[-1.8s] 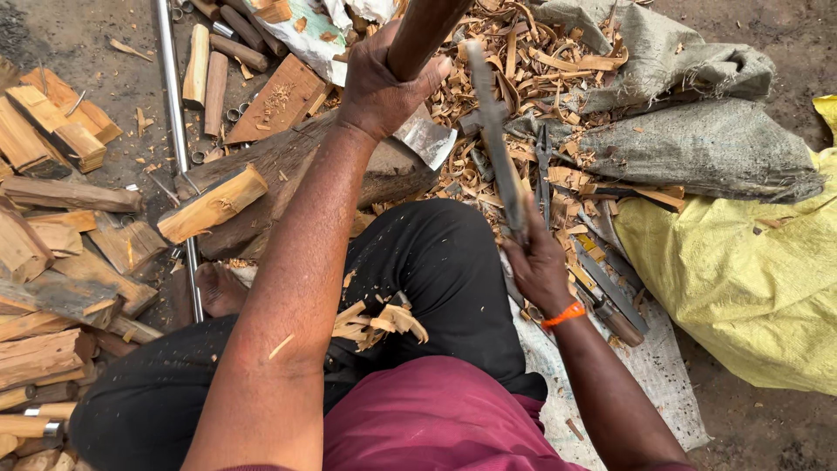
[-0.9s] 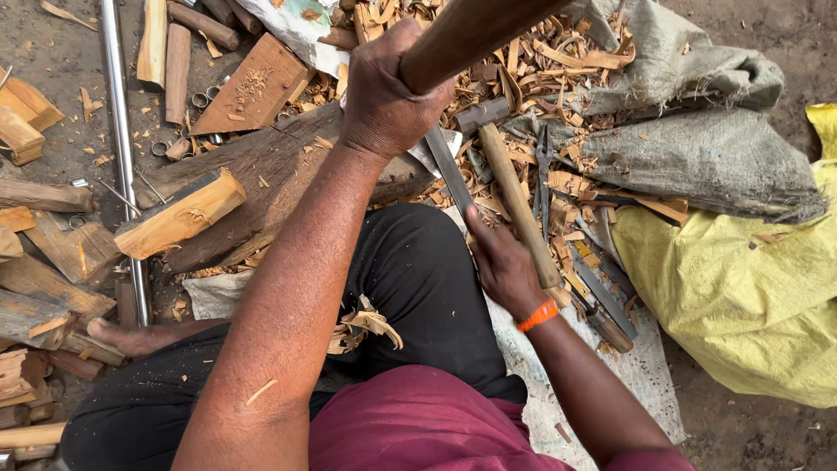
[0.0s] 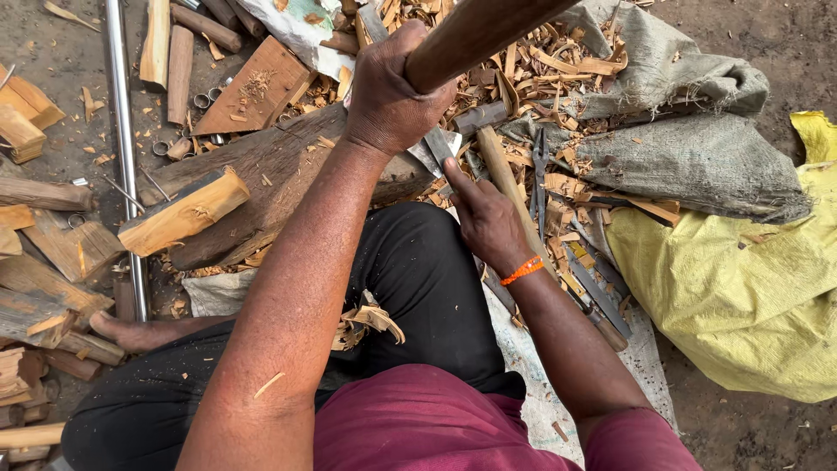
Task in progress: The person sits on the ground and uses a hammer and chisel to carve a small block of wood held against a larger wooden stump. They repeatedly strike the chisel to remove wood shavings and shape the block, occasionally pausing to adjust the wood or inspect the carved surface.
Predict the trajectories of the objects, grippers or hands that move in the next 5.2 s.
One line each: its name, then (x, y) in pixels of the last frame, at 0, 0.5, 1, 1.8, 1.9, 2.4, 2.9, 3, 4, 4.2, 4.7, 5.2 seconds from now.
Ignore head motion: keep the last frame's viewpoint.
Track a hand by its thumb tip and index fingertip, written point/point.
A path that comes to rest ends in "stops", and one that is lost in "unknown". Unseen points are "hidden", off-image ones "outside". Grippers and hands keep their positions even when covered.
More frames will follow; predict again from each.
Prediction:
long metal file with wooden handle: (437, 144) (435, 139) (430, 134) (454, 197) (441, 170) (437, 164) (436, 160) (427, 143) (441, 120) (448, 186) (452, 183) (453, 176)
right hand: (459, 207)/(453, 173) (457, 201)/(452, 165) (452, 194)/(445, 160) (475, 254)/(465, 220) (464, 226)/(452, 193) (461, 221)/(450, 187) (460, 218)/(451, 185) (453, 202)/(445, 170) (458, 180)/(453, 148) (472, 240)/(465, 206) (475, 239)/(468, 204) (471, 230)/(466, 195)

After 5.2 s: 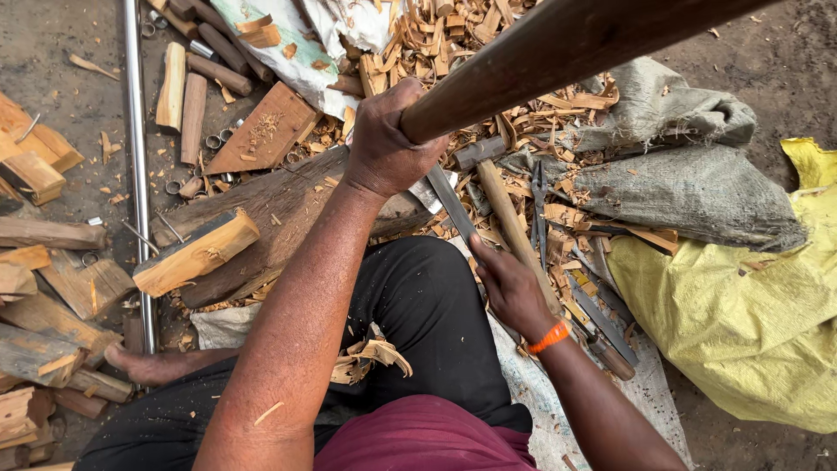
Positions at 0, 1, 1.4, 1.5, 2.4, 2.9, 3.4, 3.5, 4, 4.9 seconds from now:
long metal file with wooden handle: (455, 209) (457, 201) (445, 158) (457, 202) (436, 191) (435, 197) (435, 184) (445, 220) (449, 222) (435, 201)
right hand: (474, 261)/(468, 227) (472, 247)/(466, 211) (460, 212)/(455, 177) (475, 254)/(469, 216) (463, 249)/(453, 218) (459, 252)/(449, 220) (459, 239)/(449, 208) (472, 271)/(460, 239) (474, 272)/(463, 243) (457, 249)/(447, 218)

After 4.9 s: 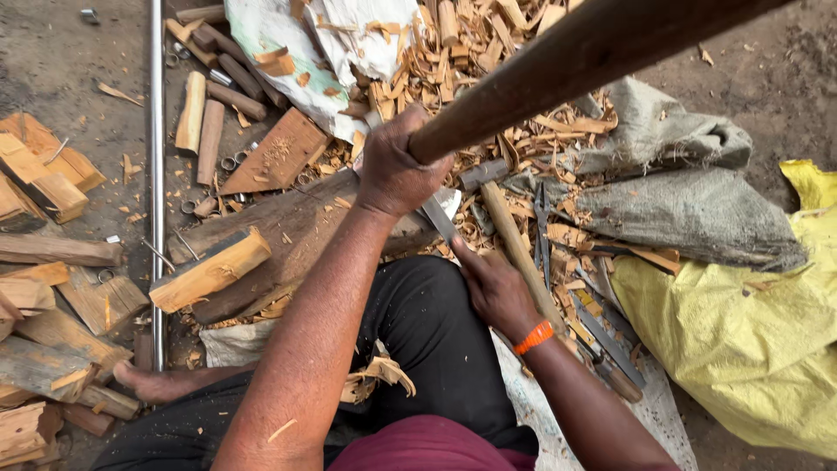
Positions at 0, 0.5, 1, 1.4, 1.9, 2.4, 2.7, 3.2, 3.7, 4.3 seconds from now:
axe with long wooden handle: (463, 120) (470, 120) (465, 110) (450, 119) (450, 118) (459, 101) (457, 98) (448, 96) (445, 96) (453, 113)
long metal file with wooden handle: (441, 221) (447, 225) (454, 242) (441, 213) (441, 221) (447, 216) (429, 187) (435, 189) (438, 186) (452, 198)
right hand: (462, 268)/(452, 238) (467, 269)/(459, 238) (475, 285)/(468, 256) (463, 265)/(456, 237) (463, 267)/(456, 238) (466, 266)/(459, 236) (449, 239)/(441, 210) (458, 244)/(451, 216) (456, 231)/(450, 204) (471, 251)/(465, 220)

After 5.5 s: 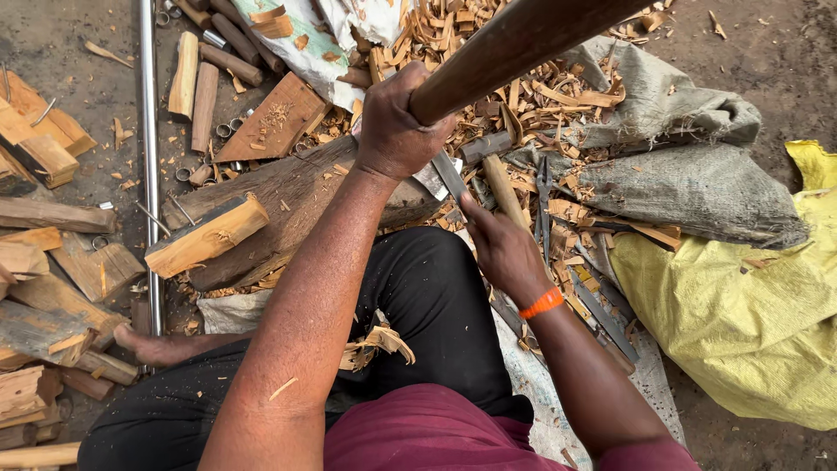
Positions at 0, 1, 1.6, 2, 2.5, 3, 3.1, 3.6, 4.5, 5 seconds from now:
axe with long wooden handle: (458, 79) (464, 67) (159, 359) (210, 329) (215, 322) (226, 302) (212, 299) (221, 303) (223, 312) (240, 300)
long metal file with wooden handle: (452, 181) (529, 196) (386, 216) (377, 242) (404, 220) (386, 248) (390, 232) (411, 213) (373, 254) (391, 242)
left hand: (454, 100)/(430, 97) (446, 106)/(427, 101) (193, 297)/(224, 305) (244, 266)/(274, 269) (256, 260)/(291, 261) (312, 246)/(314, 236) (325, 248)/(320, 236) (290, 254)/(311, 245) (362, 264)/(334, 246) (341, 252)/(338, 263)
right hand: (469, 223)/(462, 194) (523, 250)/(532, 214) (408, 284)/(409, 232) (398, 294)/(390, 248) (426, 282)/(420, 235) (413, 280)/(400, 243) (418, 280)/(405, 243) (434, 279)/(429, 227) (403, 295)/(390, 256) (409, 276)/(400, 234)

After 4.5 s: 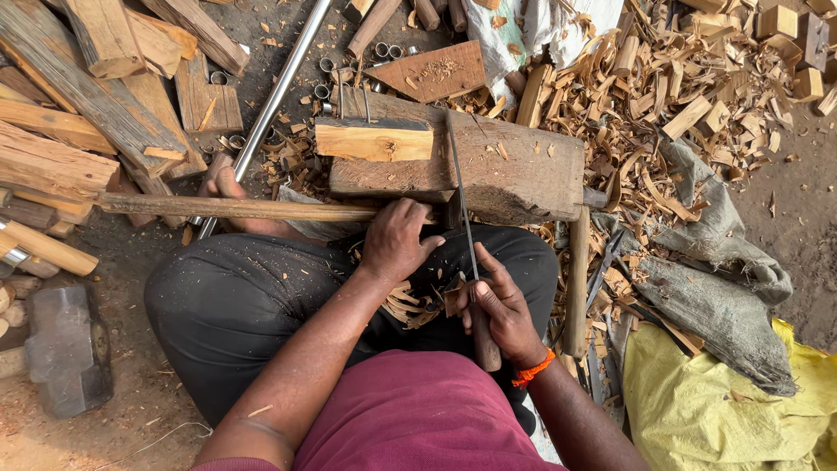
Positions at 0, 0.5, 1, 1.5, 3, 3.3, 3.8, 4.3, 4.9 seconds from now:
axe with long wooden handle: (298, 211) (306, 207) (320, 213) (340, 232) (350, 234) (352, 235) (339, 243) stops
long metal file with wooden handle: (468, 235) (488, 234) (505, 240) (487, 245) (465, 199) (479, 259) (491, 263) (488, 267) (470, 230)
left hand: (443, 238)/(428, 209) (417, 216)/(410, 224) (451, 219)/(435, 207) (456, 231)/(439, 231) (447, 229)/(445, 223) (455, 234)/(441, 230) (448, 234)/(438, 245) (446, 240)/(442, 247) (449, 241)/(436, 242)
right hand: (480, 284)/(479, 245) (493, 271)/(495, 232) (502, 285)/(510, 242) (504, 303)/(502, 264) (476, 244)/(476, 211) (486, 292)/(486, 254) (499, 306)/(498, 266) (497, 311)/(495, 272) (481, 281)/(480, 243)

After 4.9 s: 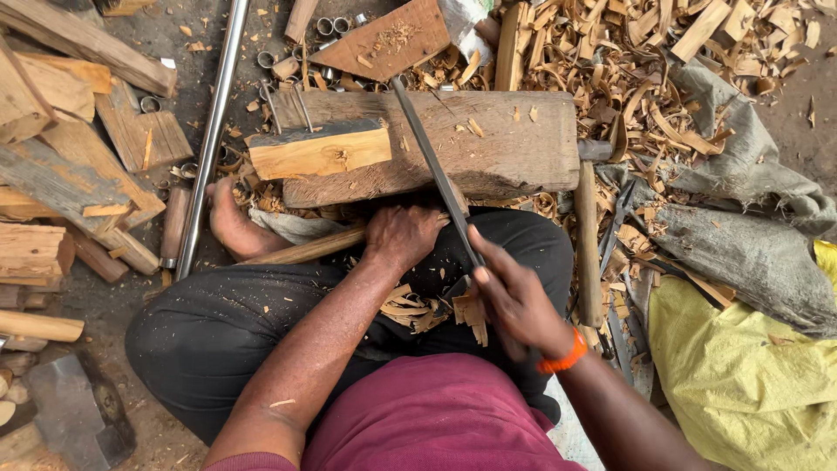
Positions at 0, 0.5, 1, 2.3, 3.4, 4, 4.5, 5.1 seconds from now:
axe with long wooden handle: (320, 247) (317, 247) (319, 246) (320, 245) (307, 250) (305, 252) (288, 247) (260, 252)
long metal file with wooden handle: (456, 216) (452, 215) (454, 223) (436, 190) (495, 246) (453, 252) (369, 183) (393, 242)
left hand: (441, 222)/(428, 224) (439, 224)/(426, 221) (435, 225)/(424, 227) (432, 223)/(425, 216) (425, 226)/(427, 229) (425, 219)/(419, 213) (393, 228)/(386, 220) (370, 221)/(361, 225)
right hand: (476, 271)/(470, 227) (472, 271)/(467, 228) (473, 278)/(467, 234) (464, 254)/(457, 209) (529, 322)/(519, 274) (476, 306)/(462, 260) (402, 241)/(387, 195) (432, 303)/(417, 255)

